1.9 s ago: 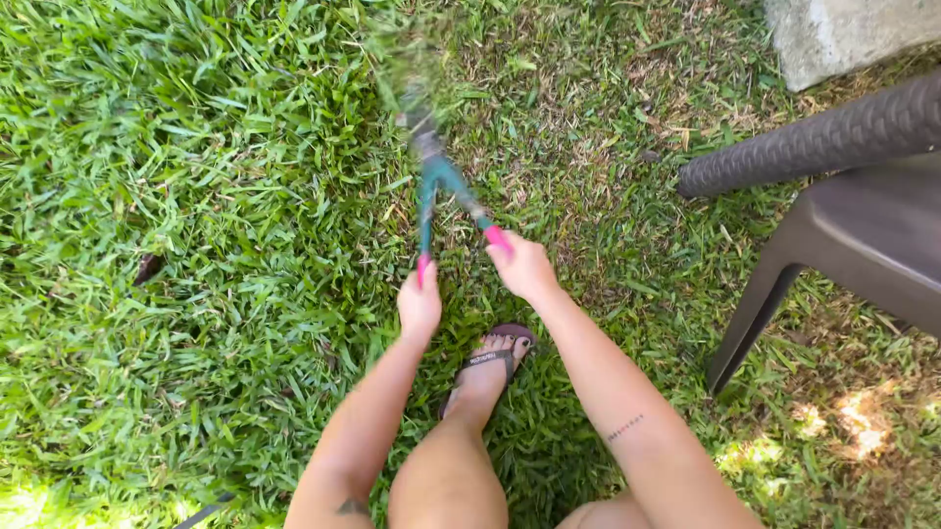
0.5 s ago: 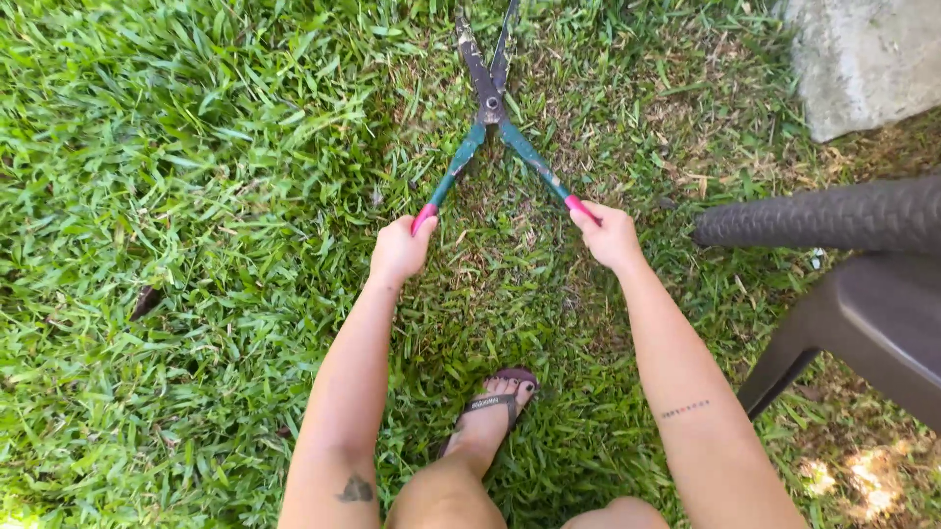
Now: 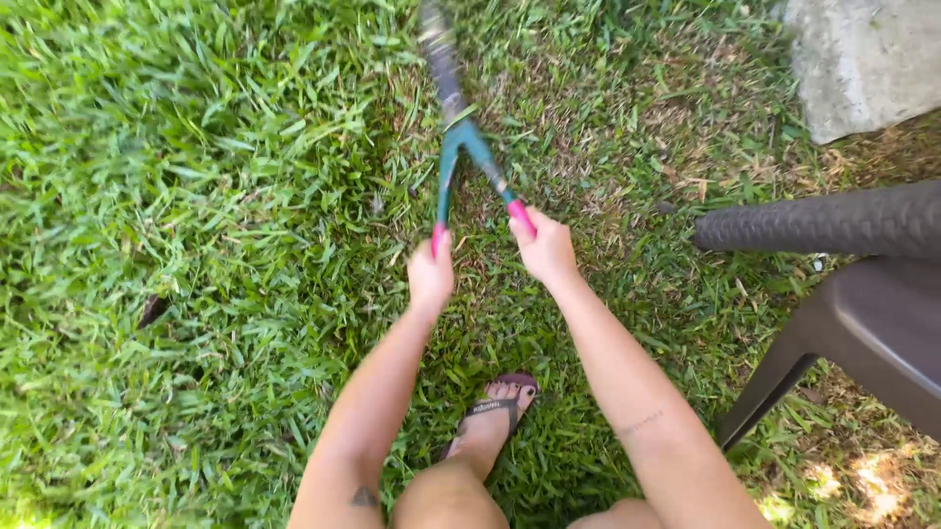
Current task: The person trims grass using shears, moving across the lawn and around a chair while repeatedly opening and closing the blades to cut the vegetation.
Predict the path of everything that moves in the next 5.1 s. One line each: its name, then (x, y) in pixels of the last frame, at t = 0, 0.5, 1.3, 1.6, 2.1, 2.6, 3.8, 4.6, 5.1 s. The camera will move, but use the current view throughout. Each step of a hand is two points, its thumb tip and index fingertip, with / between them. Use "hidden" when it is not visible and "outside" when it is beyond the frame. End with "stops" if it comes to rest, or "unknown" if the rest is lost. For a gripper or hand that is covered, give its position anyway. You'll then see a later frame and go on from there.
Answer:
teal garden shears with pink grips: (457, 123) (378, 214) (421, 256) (404, 190) (386, 202) (372, 150) (421, 203) (371, 106) (349, 116)
left hand: (445, 234)/(447, 255) (384, 318)/(390, 330) (407, 380)/(404, 394) (386, 307)/(381, 325) (383, 321)/(382, 336) (351, 255)/(347, 274) (416, 324)/(410, 338) (377, 222)/(376, 243) (322, 233)/(319, 253)
right hand: (513, 222)/(519, 210) (441, 296)/(448, 284) (535, 330)/(531, 312) (510, 263)/(505, 253) (484, 284)/(483, 273) (467, 225)/(465, 221) (519, 284)/(520, 269) (438, 203)/(441, 195) (459, 177)/(464, 168)

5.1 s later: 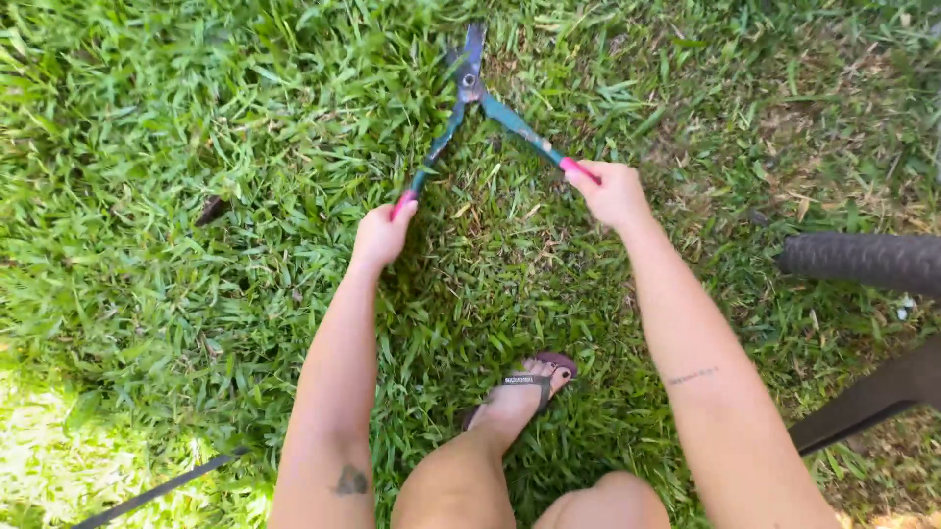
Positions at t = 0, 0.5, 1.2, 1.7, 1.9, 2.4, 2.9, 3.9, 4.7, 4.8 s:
teal garden shears with pink grips: (470, 93) (461, 113) (432, 197) (510, 216) (735, 361) (859, 418) (694, 316) (790, 366) (736, 355) (704, 352)
left hand: (413, 205)/(403, 223) (457, 232)/(455, 254) (435, 303)/(440, 317) (502, 370)/(498, 335) (606, 457)/(628, 411) (872, 388)/(800, 380) (661, 244)/(606, 234) (778, 366)/(803, 358) (681, 324)/(684, 340) (645, 310)/(663, 314)
right hand: (568, 176)/(572, 168) (527, 214)/(533, 201) (495, 283)/(497, 264) (597, 362)/(585, 318) (914, 464)/(928, 447) outside (812, 229)/(837, 199) (916, 344)/outside (850, 339)/(870, 337) (808, 312)/(834, 306)

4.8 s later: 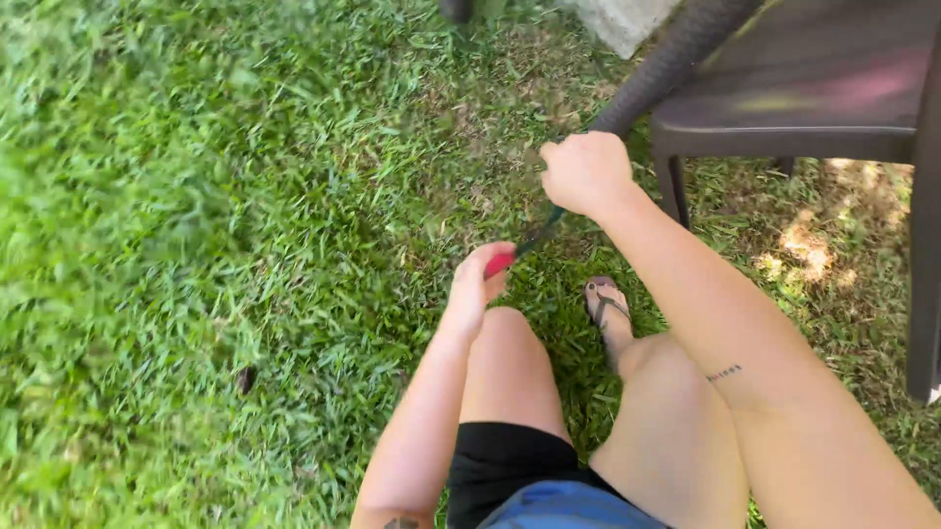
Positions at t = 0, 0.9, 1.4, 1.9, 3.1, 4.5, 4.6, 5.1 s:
teal garden shears with pink grips: (535, 240) (493, 153) (569, 53) (517, 85) (560, 61) (505, 93) (505, 100) (545, 83)
left hand: (484, 244)/(503, 241) (486, 232)/(487, 232) (514, 193)/(493, 165) (494, 225)/(467, 213) (528, 175)/(510, 175) (477, 174)/(466, 192) (482, 182)/(471, 201) (507, 153)/(498, 169)
right hand: (547, 177)/(559, 165) (542, 175)/(548, 187) (581, 99)/(584, 83) (551, 151)/(547, 133) (567, 119)/(564, 111) (544, 168)/(537, 160) (540, 175)/(536, 164) (572, 147)/(568, 139)

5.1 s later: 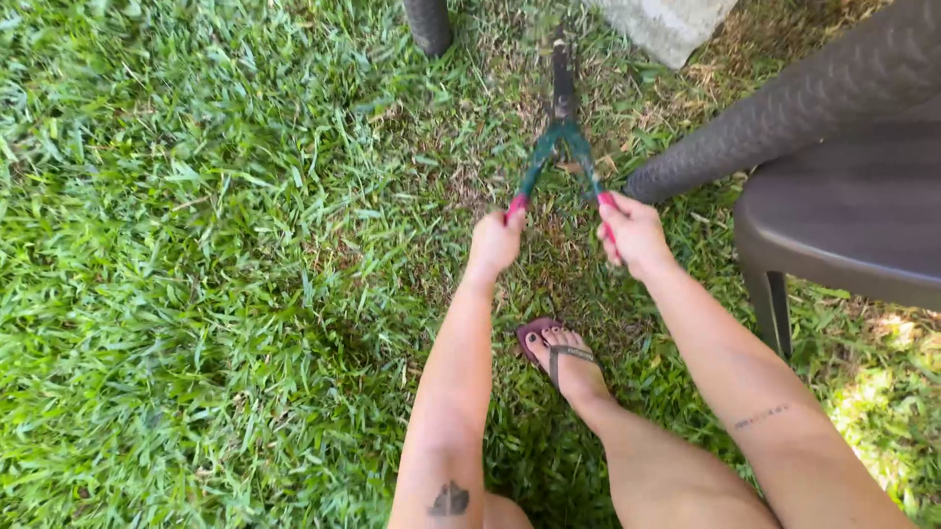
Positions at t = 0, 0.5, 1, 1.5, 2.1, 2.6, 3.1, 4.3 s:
teal garden shears with pink grips: (563, 119) (402, 207) (431, 163) (428, 142) (379, 198) (204, 378) (403, 178) (378, 164)
left hand: (519, 207)/(508, 221) (441, 317)/(450, 325) (416, 266)/(416, 283) (413, 237)/(410, 256) (387, 287)/(394, 312) (330, 432)/(352, 432) (402, 277)/(400, 288) (369, 268)/(364, 267)
right hand: (600, 209)/(595, 191) (492, 273)/(486, 247) (488, 248)/(486, 227) (484, 218)/(480, 196) (447, 261)/(442, 239) (327, 372)/(301, 355) (470, 255)/(469, 229) (439, 235)/(435, 210)

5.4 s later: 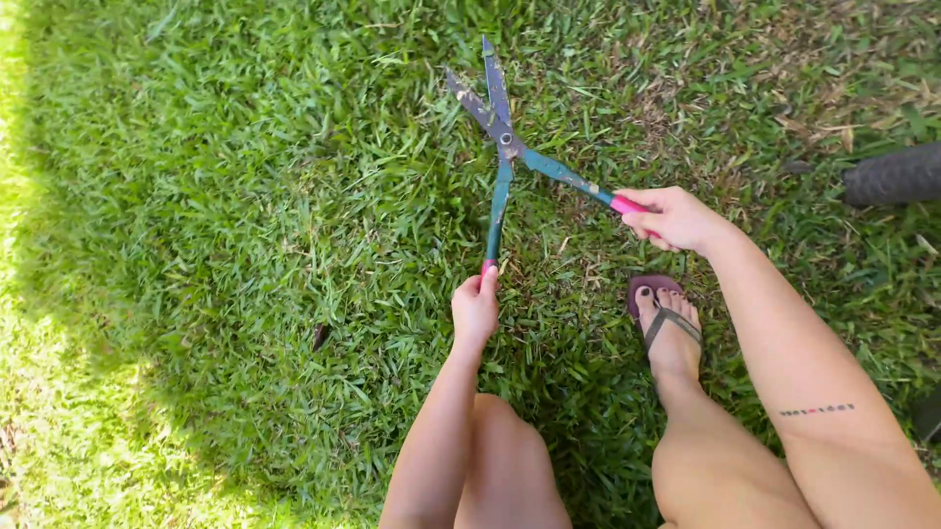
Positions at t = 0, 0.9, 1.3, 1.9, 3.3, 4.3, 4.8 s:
teal garden shears with pink grips: (509, 150) (519, 111) (525, 117) (549, 90) (537, 73) (515, 47) (460, 153)
left hand: (492, 269)/(496, 289) (502, 222)/(499, 237) (495, 240)/(490, 253) (498, 199)/(493, 212) (527, 190)/(528, 207) (496, 162)/(495, 182) (525, 249)/(542, 257)
right hand: (623, 222)/(609, 195) (585, 209)/(586, 187) (618, 212)/(611, 187) (644, 176)/(638, 158) (599, 180)/(600, 161) (589, 133)/(586, 115) (571, 198)/(557, 167)

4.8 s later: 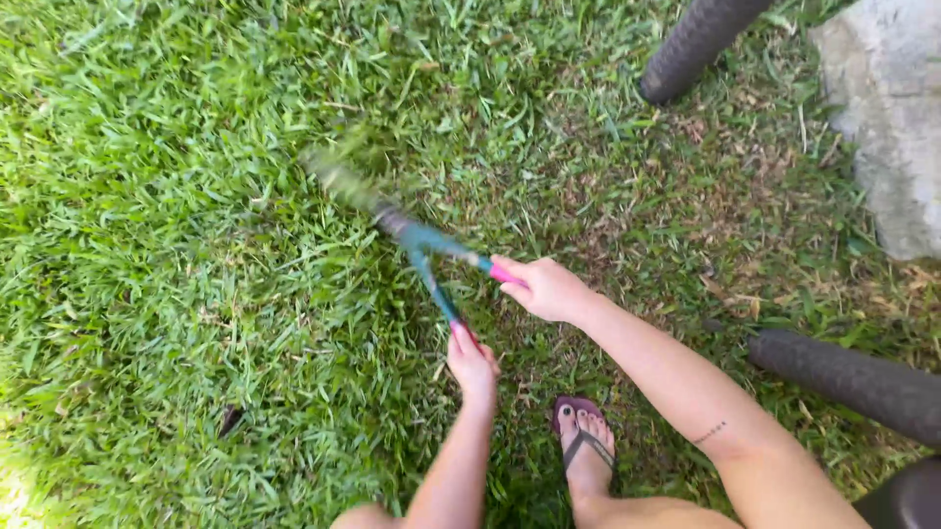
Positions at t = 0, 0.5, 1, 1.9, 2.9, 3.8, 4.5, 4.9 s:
teal garden shears with pink grips: (401, 229) (570, 138) (310, 364) (552, 145) (548, 145) (523, 128) (514, 108) (511, 124)
left hand: (458, 326)/(474, 335) (522, 236)/(513, 242) (423, 416)/(443, 414) (513, 255)/(508, 274) (520, 262)/(512, 276) (491, 238)/(484, 251) (480, 220)/(478, 238) (515, 262)/(516, 258)
right hand: (505, 289)/(494, 257) (595, 250)/(600, 228) (435, 369)/(411, 352) (602, 257)/(601, 236) (603, 257)/(604, 231) (577, 234)/(580, 212) (557, 221)/(558, 200) (599, 253)/(597, 220)

